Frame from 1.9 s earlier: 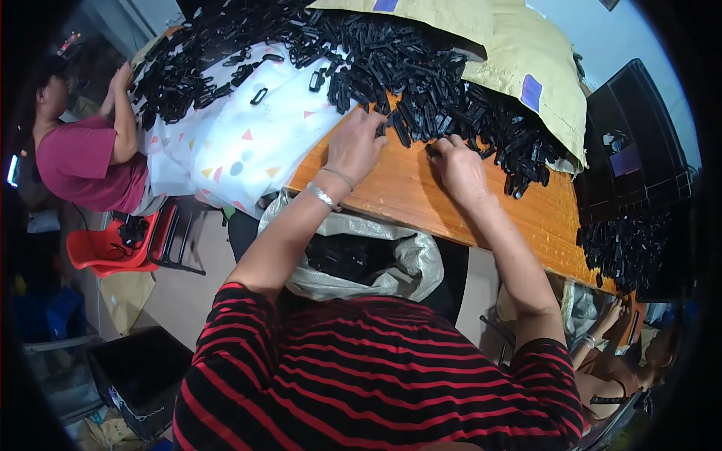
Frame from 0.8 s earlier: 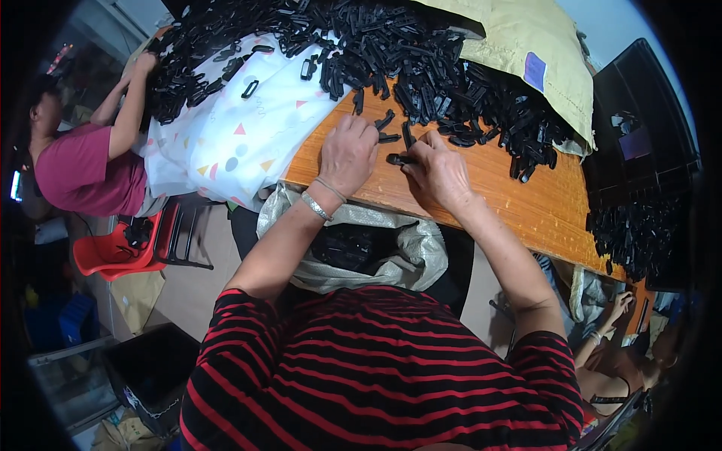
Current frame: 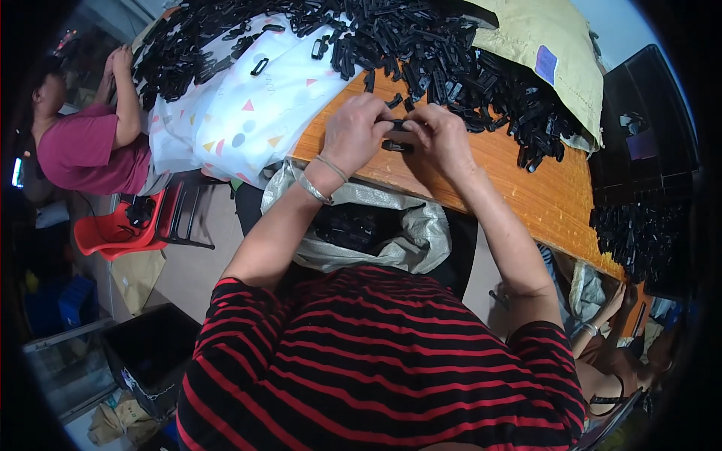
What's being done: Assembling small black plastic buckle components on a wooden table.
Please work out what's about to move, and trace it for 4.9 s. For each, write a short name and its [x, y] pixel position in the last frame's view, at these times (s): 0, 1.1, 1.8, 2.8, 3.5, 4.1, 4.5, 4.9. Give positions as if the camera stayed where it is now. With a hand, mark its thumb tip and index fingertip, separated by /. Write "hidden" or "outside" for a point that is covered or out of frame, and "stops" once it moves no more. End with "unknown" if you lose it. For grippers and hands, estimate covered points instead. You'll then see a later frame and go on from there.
black buckle insert: [396, 123] [411, 150] [394, 181] hidden hidden hidden hidden hidden
black buckle piece: [396, 145] hidden hidden [396, 138] [408, 132] [412, 141] [395, 187] hidden
black buckle frame: [410, 104] [410, 104] [410, 104] [440, 128] [413, 134] [416, 143] [398, 188] hidden
left hand: [384, 120]/[380, 116] [400, 137]/[388, 137] [395, 159]/[381, 159] [387, 144]/[384, 134] [399, 131]/[398, 125] [406, 132]/[396, 128] [384, 168]/[373, 163] [388, 119]/[378, 109]
right hand: [409, 122]/[413, 116] [415, 142]/[427, 149] [412, 170]/[419, 172] [441, 134]/[438, 122] [423, 127]/[425, 123] [424, 138]/[428, 150] [426, 161]/[436, 168] [482, 130]/[483, 119]

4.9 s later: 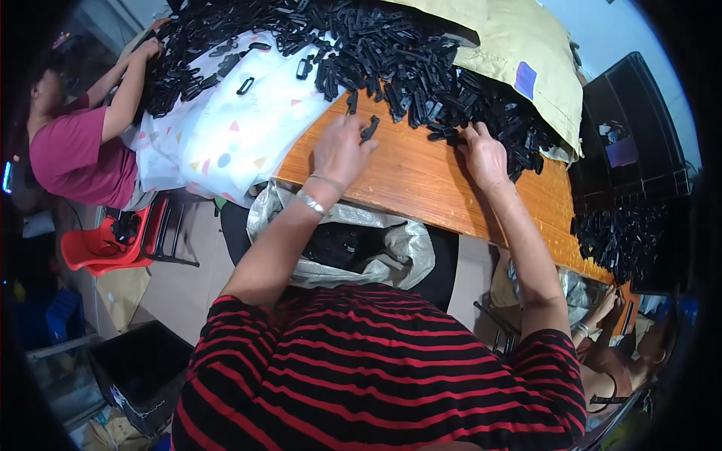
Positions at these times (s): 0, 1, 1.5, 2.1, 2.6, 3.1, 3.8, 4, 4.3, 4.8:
black buckle insert: [369, 129] [402, 151] [404, 158] hidden hidden hidden hidden hidden hidden hidden
black buckle frame: [458, 139] [407, 154] [407, 160] hidden hidden hidden hidden hidden hidden hidden
black buckle frame: hidden [441, 130] [441, 130] [439, 134] [399, 150] [413, 153] [410, 156] [404, 158] hidden hidden
black buckle insert: hidden hidden hidden [397, 110] [393, 108] [408, 148] [405, 153] [400, 156] hidden hidden
left hand: [370, 138]/[361, 129] [397, 145]/[389, 142] [394, 150]/[383, 148] [388, 106]/[395, 97] [388, 114]/[385, 105] [407, 133]/[403, 123] [397, 143]/[386, 140] [391, 149]/[381, 146] [383, 171]/[378, 164] [444, 184]/[446, 173]
right hand: [462, 146]/[464, 135] [411, 146]/[415, 152] [408, 154]/[421, 159] [449, 138]/[449, 127] [400, 157]/[403, 138] [416, 154]/[417, 159] [413, 151]/[422, 157] [408, 157]/[417, 164] [397, 158]/[399, 169] [439, 108]/[432, 110]

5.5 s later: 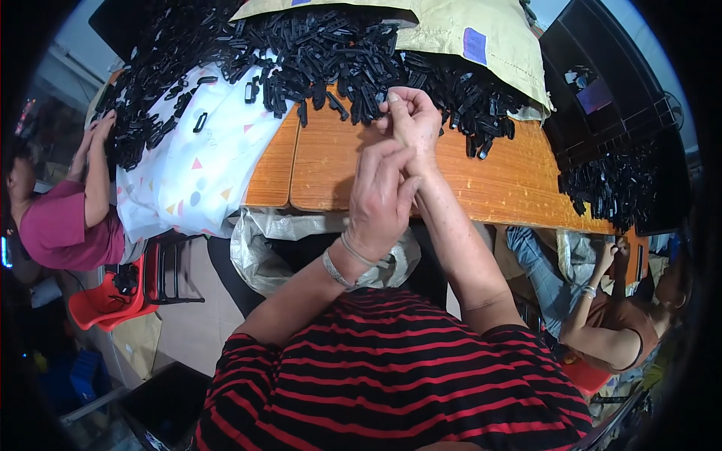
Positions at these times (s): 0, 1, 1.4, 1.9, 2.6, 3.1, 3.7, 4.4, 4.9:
black buckle frame: [393, 125] [393, 125] [393, 125] [393, 125] [393, 125] [393, 125] [389, 135] [371, 138] [363, 150]
black buckle insert: hidden hidden hidden hidden hidden hidden [343, 118] [360, 132] [360, 147]
left hand: [413, 176]/[413, 158] [423, 198]/[432, 182] [424, 203]/[438, 190] [420, 209]/[437, 197] [409, 201]/[432, 189] [409, 214]/[424, 208] [337, 110]/[342, 105] [359, 121]/[350, 117] [353, 139]/[348, 140]
right hand: [392, 92]/[390, 91] [391, 89]/[389, 87] [393, 89]/[390, 88] [393, 89]/[389, 89] [389, 93]/[385, 93] [422, 113]/[420, 112] [398, 137]/[400, 134] [369, 131]/[369, 131] [366, 144]/[372, 146]

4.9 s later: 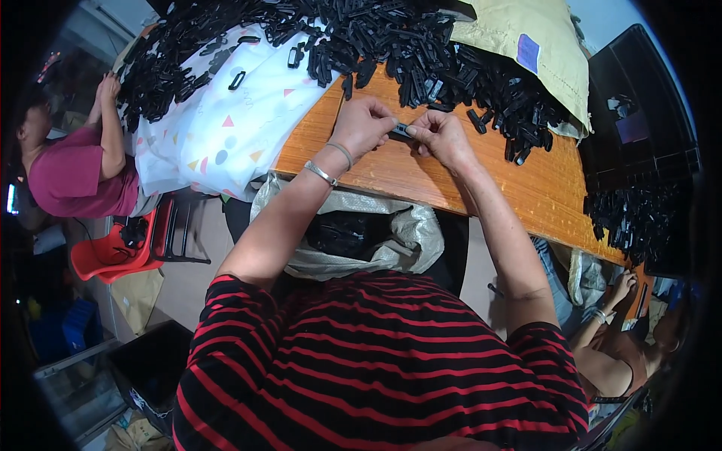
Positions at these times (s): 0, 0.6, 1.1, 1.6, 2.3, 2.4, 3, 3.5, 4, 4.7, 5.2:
black buckle insert: hidden hidden [398, 94] [386, 102] [403, 133] [404, 135] [398, 140] hidden hidden hidden hidden
black buckle frame: hidden hidden [438, 105] [396, 137] [407, 136] [406, 138] [402, 142] hidden hidden hidden hidden
black buckle insert: hidden hidden hidden hidden hidden hidden hidden [406, 96] [389, 98] [409, 125] [410, 137]
black buckle frame: hidden hidden hidden hidden hidden hidden hidden [458, 106] [435, 130] [415, 129] [413, 140]
left hand: [395, 121]/[390, 121] [386, 128]/[374, 128] [402, 97]/[389, 93] [376, 110]/[367, 112] [399, 121]/[393, 121] [398, 123]/[392, 123] [391, 134]/[380, 133] [410, 102]/[400, 95] [375, 99]/[369, 96] [400, 130]/[399, 119] [403, 126]/[397, 124]
right hand: [407, 128]/[413, 131] [401, 136]/[419, 143] [440, 110]/[443, 106] [402, 136]/[408, 132] [414, 131]/[422, 139] [413, 133]/[421, 142] [404, 140]/[419, 148] [451, 110]/[466, 106] [442, 135]/[447, 132] [427, 124]/[427, 127] [423, 135]/[425, 140]

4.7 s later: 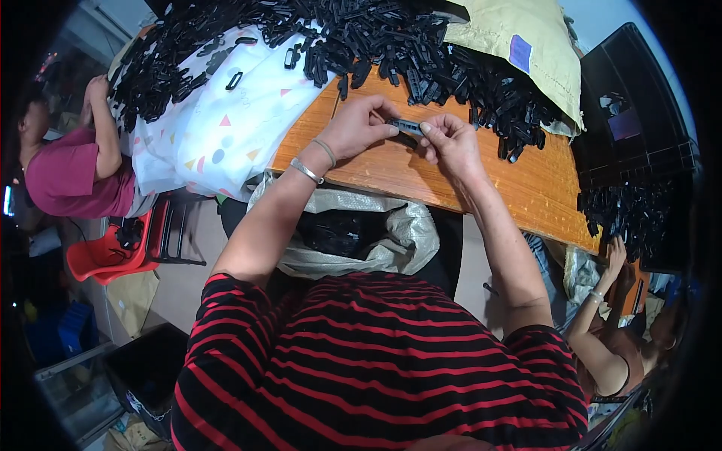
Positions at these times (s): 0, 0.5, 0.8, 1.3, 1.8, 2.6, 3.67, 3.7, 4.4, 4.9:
black buckle insert: [404, 125] [405, 137] [403, 141] hidden hidden hidden hidden hidden hidden hidden
black buckle frame: [411, 129] [408, 140] [407, 145] hidden hidden hidden hidden hidden hidden hidden
black buckle insert: hidden hidden hidden hidden [415, 84] [379, 116] [403, 145] [402, 146] hidden hidden
black buckle frame: hidden hidden hidden hidden [430, 86] [399, 145] [406, 149] [405, 149] hidden hidden
black buckle insert: hidden hidden hidden hidden hidden [413, 100] [413, 100] [413, 100] [413, 103] [383, 118]
left hand: [395, 130]/[395, 119] [398, 126]/[393, 124] [395, 131]/[387, 130] [378, 155]/[370, 153] [416, 91]/[399, 82] [382, 119]/[382, 110] [394, 138]/[385, 136] [395, 138]/[386, 136] [411, 121]/[409, 107] [377, 125]/[376, 120]
right hand: [421, 124]/[422, 127] [417, 135]/[420, 140] [414, 138]/[420, 144] [393, 179]/[404, 187] [436, 102]/[430, 92] [409, 135]/[412, 128] [410, 142]/[418, 150] [411, 143]/[419, 151] [449, 112]/[452, 100] [427, 122]/[427, 115]

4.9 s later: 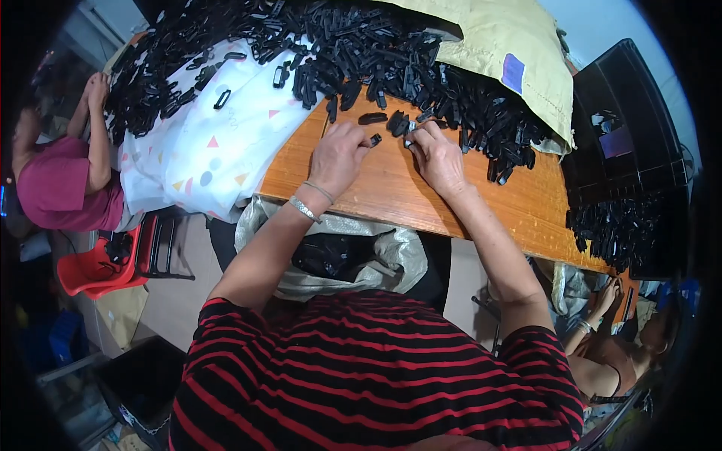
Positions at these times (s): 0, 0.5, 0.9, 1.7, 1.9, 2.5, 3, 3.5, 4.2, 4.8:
black buckle insert: [371, 141] [365, 146] [364, 146] [351, 137] [365, 149] [368, 168] hidden hidden hidden hidden
black buckle frame: [411, 136] [409, 136] [405, 135] [362, 145] [373, 155] [371, 170] hidden hidden hidden hidden
black buckle insert: hidden hidden hidden hidden hidden hidden hidden [334, 102] [343, 143] [368, 139]
black buckle frame: hidden hidden hidden [388, 123] [388, 123] [388, 123] [388, 123] [385, 125] [368, 159] [373, 145]
left hand: [365, 148]/[364, 143] [360, 153]/[360, 143] [360, 151]/[360, 141] [351, 144]/[349, 133] [363, 155]/[362, 141] [357, 164]/[350, 164] [341, 180]/[337, 176] [340, 110]/[328, 103] [337, 152]/[335, 141] [356, 131]/[353, 133]
right hand: [416, 145]/[416, 137] [414, 144]/[412, 130] [413, 137]/[404, 125] [376, 144]/[370, 142] [383, 149]/[382, 156] [377, 163]/[384, 169] [382, 179]/[394, 180] [390, 136]/[394, 127] [385, 159]/[375, 148] [378, 136]/[372, 133]

